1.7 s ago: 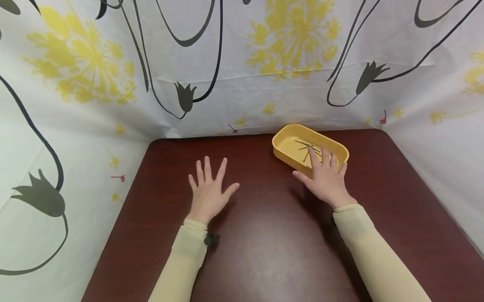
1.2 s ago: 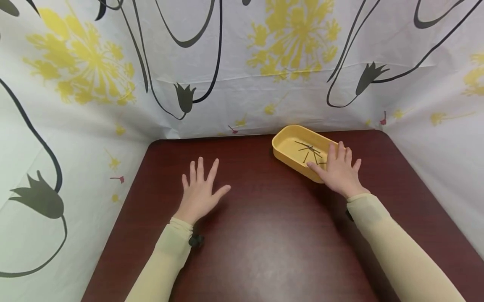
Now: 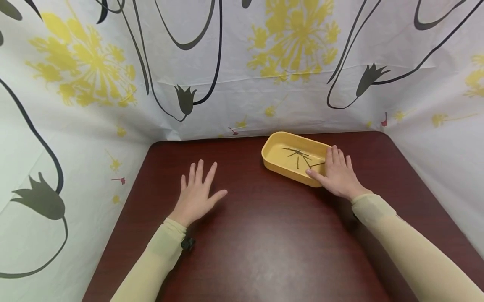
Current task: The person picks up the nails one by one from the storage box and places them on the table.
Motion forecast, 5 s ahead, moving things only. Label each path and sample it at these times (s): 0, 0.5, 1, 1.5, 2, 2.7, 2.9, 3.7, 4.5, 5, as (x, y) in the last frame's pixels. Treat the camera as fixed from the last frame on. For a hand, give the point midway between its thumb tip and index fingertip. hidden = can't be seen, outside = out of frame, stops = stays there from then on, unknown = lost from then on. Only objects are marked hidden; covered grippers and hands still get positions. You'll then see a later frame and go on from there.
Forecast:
yellow plastic storage box: (298, 159) (288, 164) (279, 171) (270, 178) (261, 185) stops
right hand: (324, 159) (314, 164) unknown

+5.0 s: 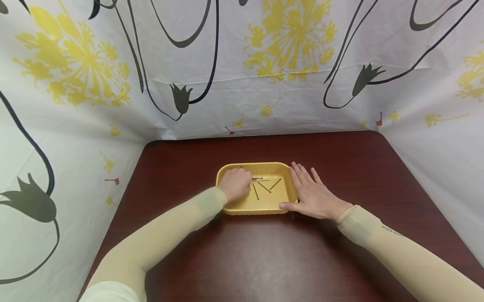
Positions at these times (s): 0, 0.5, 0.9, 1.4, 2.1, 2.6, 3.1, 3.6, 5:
thin metal nail: hidden hidden (249, 187) (241, 184) (219, 176) (201, 173) (186, 175) (181, 179) hidden
left hand: (249, 185) (253, 186) (247, 187) (237, 186) (215, 181) (198, 179) (185, 181) (179, 185) (192, 171)

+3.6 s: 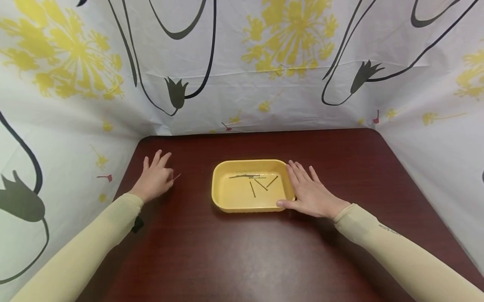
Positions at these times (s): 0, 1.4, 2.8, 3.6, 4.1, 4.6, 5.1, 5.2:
left hand: (175, 183) (187, 168) (236, 168) (244, 174) stops

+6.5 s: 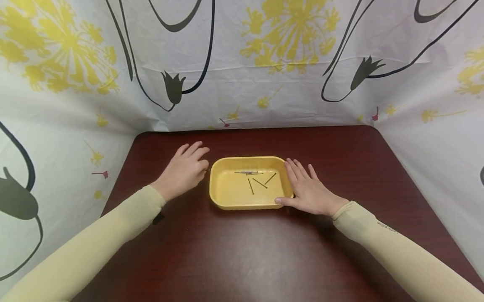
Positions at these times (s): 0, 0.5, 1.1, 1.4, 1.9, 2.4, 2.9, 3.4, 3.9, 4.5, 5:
left hand: (209, 170) (181, 175) (168, 177) (168, 179) (168, 176) (189, 160) (216, 154) (233, 159) (246, 166) (251, 170) (247, 169)

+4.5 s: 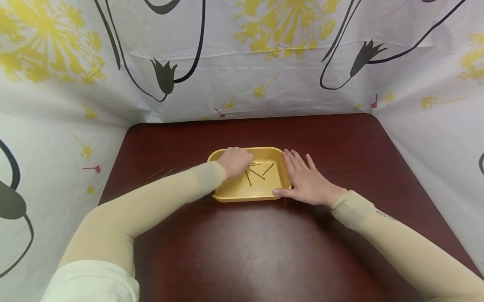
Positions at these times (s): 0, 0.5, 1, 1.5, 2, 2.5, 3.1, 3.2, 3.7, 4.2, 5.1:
thin metal nail: (252, 163) (249, 165) (248, 167) (247, 169) (247, 170) (242, 169) (235, 168) (233, 167) (212, 157) hidden hidden
left hand: (248, 163) (243, 162) (243, 163) (243, 167) (243, 168) (244, 169) (235, 165) (233, 164) (211, 157) (183, 160) (175, 176)

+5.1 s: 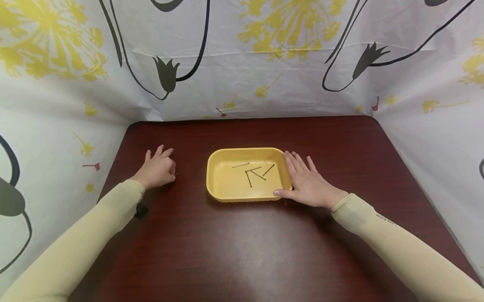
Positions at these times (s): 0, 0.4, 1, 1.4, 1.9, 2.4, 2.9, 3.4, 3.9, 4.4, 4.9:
left hand: (176, 178) (177, 178) (183, 166) (193, 154) (212, 144) (233, 147) (243, 159) (250, 160) (254, 160) (259, 165) (259, 165)

